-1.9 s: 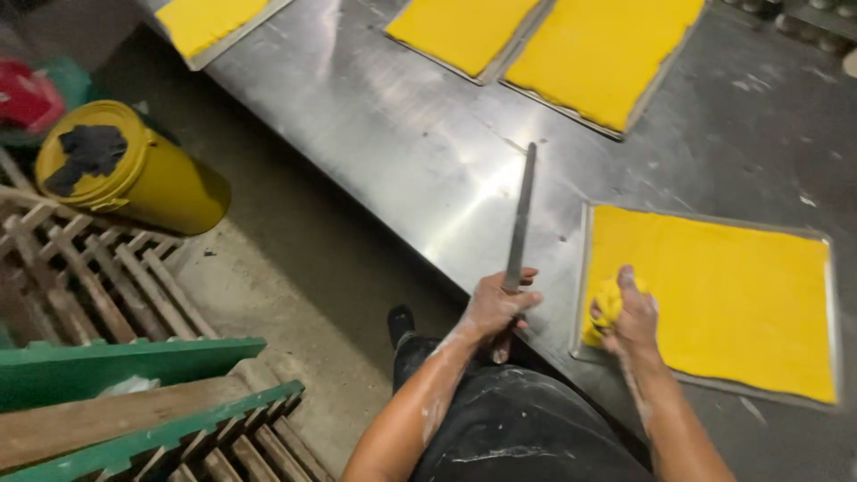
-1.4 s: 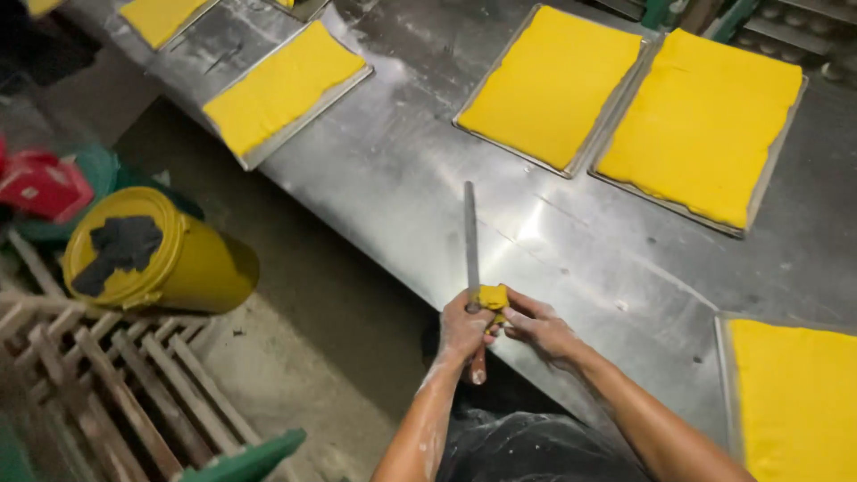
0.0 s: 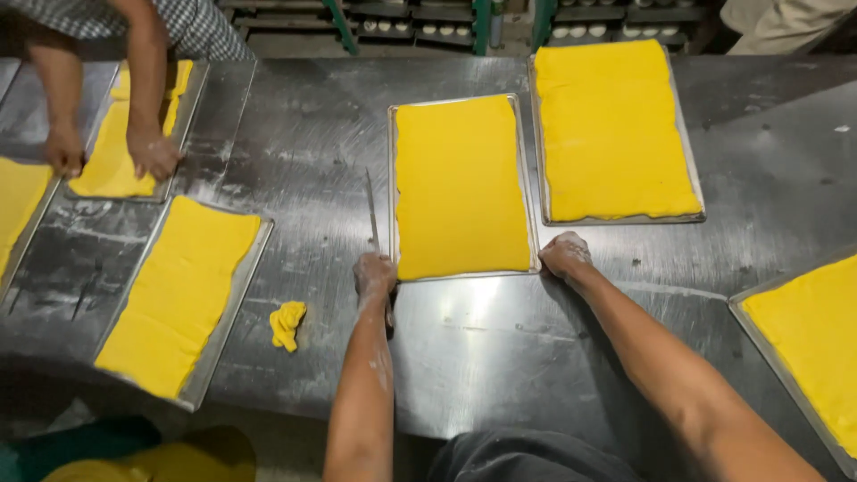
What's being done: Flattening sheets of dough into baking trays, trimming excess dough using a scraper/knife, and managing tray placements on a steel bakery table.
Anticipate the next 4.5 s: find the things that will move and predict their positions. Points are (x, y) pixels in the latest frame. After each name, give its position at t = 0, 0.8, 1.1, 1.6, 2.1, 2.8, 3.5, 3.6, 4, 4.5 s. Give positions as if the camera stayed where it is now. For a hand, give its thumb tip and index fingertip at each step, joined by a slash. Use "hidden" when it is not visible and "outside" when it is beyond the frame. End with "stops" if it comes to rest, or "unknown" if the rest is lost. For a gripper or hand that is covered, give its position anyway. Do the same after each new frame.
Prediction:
long knife with wooden handle: (375, 241) (355, 292) (355, 265) (351, 286) stops
baking tray with smooth yellow dough: (461, 187) (467, 302) (468, 301) (473, 304) (464, 306) stops
left hand: (386, 257)/(383, 262) (362, 316)/(343, 304) (372, 282)/(359, 276) (409, 216)/(411, 201) (453, 237)/(420, 204) (462, 275)/(426, 234) (459, 328)/(423, 282) (460, 338)/(426, 291) (465, 366)/(433, 318) (453, 401)/(419, 353)
right hand: (540, 251)/(544, 259) (532, 244)/(542, 233) (521, 227)/(533, 219) (514, 214)/(522, 198) (472, 230)/(504, 192) (470, 278)/(497, 235) (475, 336)/(506, 287) (477, 343)/(506, 294) (470, 385)/(495, 330) (496, 417)/(516, 358)

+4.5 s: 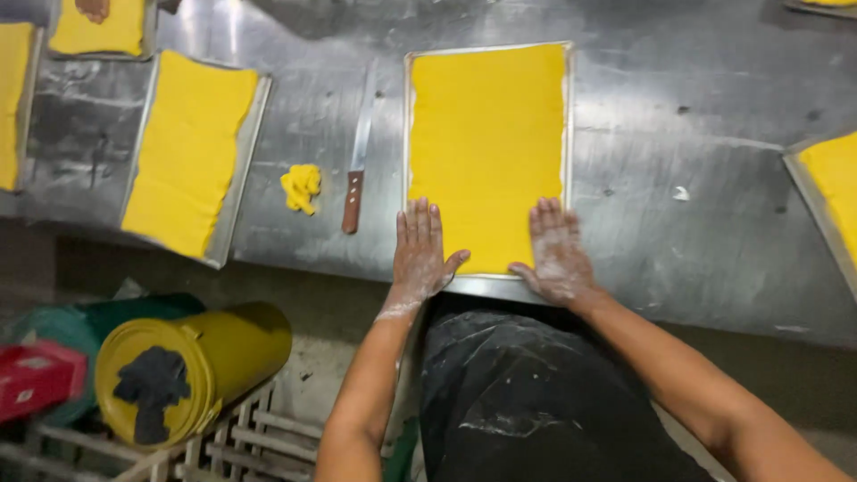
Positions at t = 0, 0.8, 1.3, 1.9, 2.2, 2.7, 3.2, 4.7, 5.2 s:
long knife with wooden handle: (362, 147) (362, 147) (362, 147) (362, 147) (362, 147) (362, 147) (362, 147) (512, 255) (513, 260)
left hand: (467, 252)/(432, 205) (461, 193)/(425, 147) (460, 126)/(428, 85) (455, 104)/(429, 73) (457, 205)/(438, 155) (428, 278)/(431, 251) (404, 274)/(416, 254) (448, 281)/(486, 254) (448, 277)/(493, 261)
right hand: (510, 266)/(535, 208) (510, 205)/(539, 157) (497, 144)/(524, 95) (510, 103)/(538, 57) (526, 202)/(544, 151) (553, 277)/(548, 254) (555, 285)/(542, 265) (565, 255)/(573, 254) (563, 253)/(571, 252)

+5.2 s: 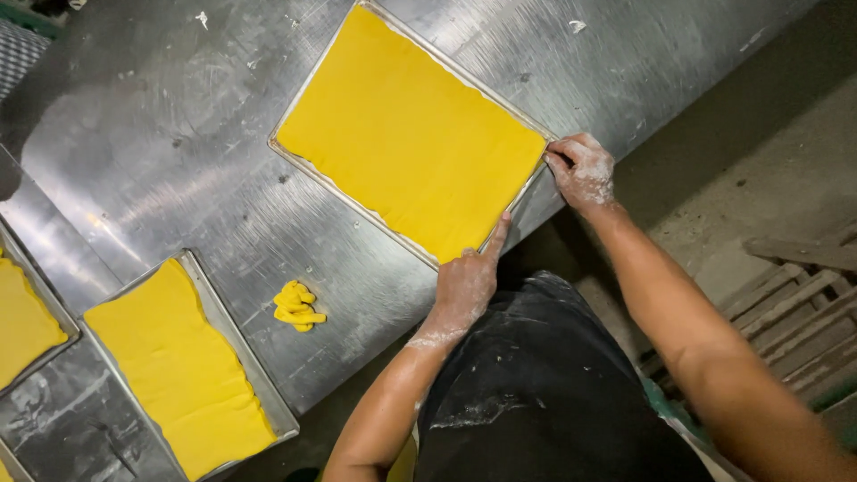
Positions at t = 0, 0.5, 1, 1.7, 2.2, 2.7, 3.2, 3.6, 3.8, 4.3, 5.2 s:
long knife with wooden handle: (517, 198) (503, 224) (506, 214) (478, 260) (457, 287) (362, 329) (312, 243) stops
strip of yellow dough: hidden hidden (534, 171) (535, 177) (521, 198) (533, 217) (539, 208) (371, 314) (289, 335) stops
left hand: (483, 260)/(505, 213) (465, 283)/(487, 240) (474, 270)/(492, 223) (439, 321)/(457, 277) (421, 343)/(439, 301) (360, 394)/(360, 352) (338, 285)/(312, 269) (333, 314)/(347, 306) (278, 341)/(276, 335) (366, 308)/(359, 300) (478, 255)/(454, 261)
right hand: (548, 155)/(553, 148) (548, 153)/(554, 149) (529, 191)/(532, 179) (521, 215)/(521, 207) (480, 259)/(481, 256) (549, 223)/(558, 224) (519, 224)/(532, 210) (356, 338)/(348, 318) (392, 302)/(392, 285) (560, 149)/(571, 130) (546, 133)/(542, 114)

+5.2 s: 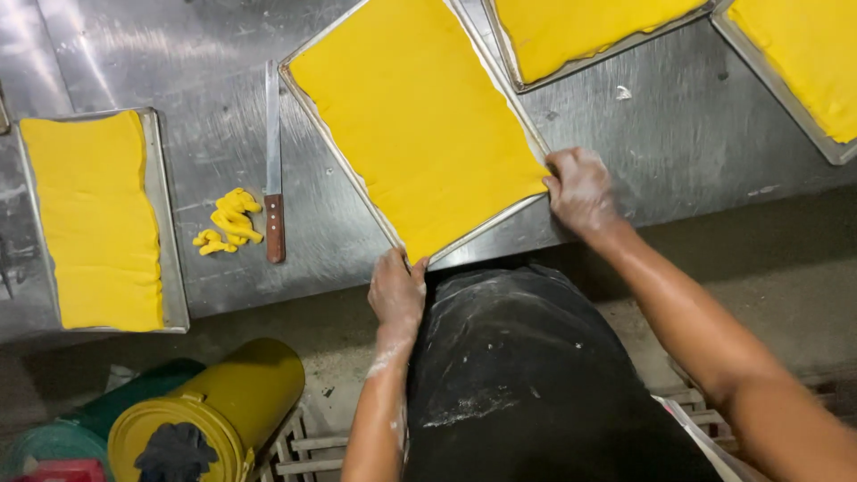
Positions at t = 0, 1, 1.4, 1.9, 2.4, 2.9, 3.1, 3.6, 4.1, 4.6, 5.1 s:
baking tray with smooth yellow dough: (418, 127) (408, 129) (407, 126) (408, 117) (408, 117) (408, 117) (408, 117) (408, 117) (408, 117) (408, 117) (395, 109)
left hand: (427, 262)/(403, 255) (391, 266)/(370, 243) (399, 257)/(384, 242) (452, 256)/(398, 221) (439, 211)/(378, 188) (414, 179)/(354, 152) (402, 156)/(342, 132) (382, 109)/(326, 91) (344, 57)/(292, 34) (362, 236)/(363, 251) (318, 205)/(353, 210)
right hand: (544, 183)/(549, 164) (517, 207)/(525, 176) (534, 201)/(519, 187) (509, 232)/(504, 178) (490, 192)/(495, 135) (462, 158)/(468, 96) (454, 142)/(459, 78) (441, 125)/(444, 65) (419, 84)/(428, 30) (536, 155)/(547, 156) (499, 149)/(499, 146)

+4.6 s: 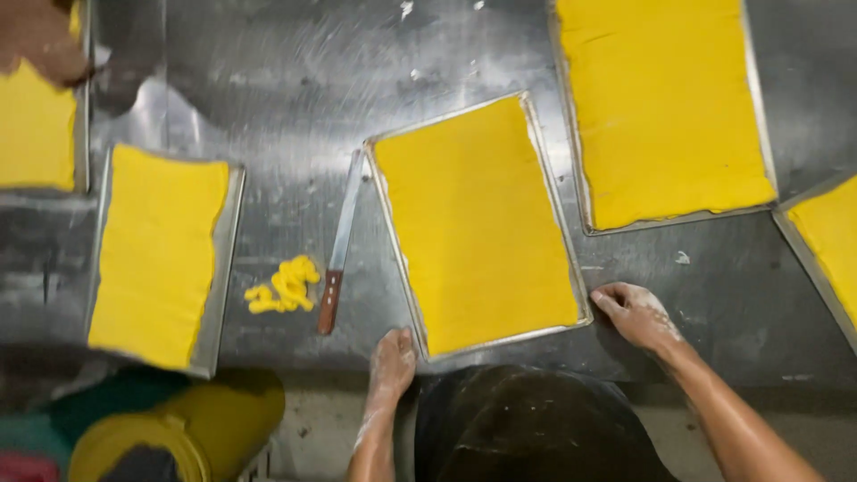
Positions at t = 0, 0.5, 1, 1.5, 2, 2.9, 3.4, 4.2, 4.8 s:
long knife with wooden handle: (341, 241) (341, 241) (341, 241) (341, 241) (341, 241) (345, 292) (516, 379) (739, 398) (733, 390)
baking tray with smooth yellow dough: (475, 225) (467, 214) (394, 91) stops
baking tray with wrinkled yellow dough: (666, 107) (666, 107) (679, 93) (650, 100) (620, 229) (632, 256) (617, 253) stops
left hand: (407, 325)/(403, 337) (387, 304)/(412, 307) (382, 225)/(376, 223) (570, 201)/(558, 208) (543, 340)/(542, 337) (360, 324)/(345, 314) (485, 413)/(477, 390) (640, 405)/(697, 386) (640, 397)/(695, 378)
right hand: (592, 293)/(600, 292) (566, 289)/(560, 278) (595, 178)/(591, 168) (760, 134)/(774, 154) (747, 269)/(752, 279) (640, 383)/(661, 378) (741, 367)/(761, 362) (754, 359)/(782, 351) (745, 351)/(770, 343)

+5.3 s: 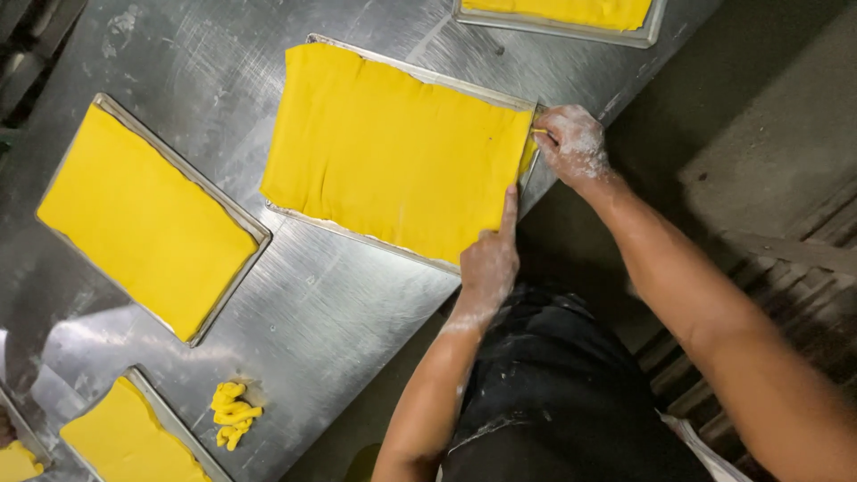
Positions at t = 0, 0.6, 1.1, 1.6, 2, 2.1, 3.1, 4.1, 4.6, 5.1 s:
long knife with wooden handle: (517, 177) (504, 220) (501, 230) (485, 265) (468, 295) (465, 308) (221, 358) (304, 315) stops
strip of yellow dough: (529, 150) (530, 169) (522, 174) (502, 244) (493, 249) (493, 246) (263, 392) (269, 371) stops
left hand: (502, 243)/(508, 189) (488, 281)/(494, 229) (481, 293)/(490, 246) (465, 324)/(476, 281) (449, 353)/(460, 309) (439, 374)/(453, 329) (287, 384)/(253, 387) (457, 289)/(430, 271) (536, 251)/(492, 210) (479, 254)/(486, 256)
right hand: (538, 136)/(538, 126) (543, 159)/(542, 151) (520, 188)/(521, 183) (514, 253)/(512, 248) (493, 261)/(495, 256) (495, 259)/(497, 253) (450, 293)/(452, 244) (533, 158)/(531, 110) (510, 196)/(482, 143) (456, 71)/(476, 62)

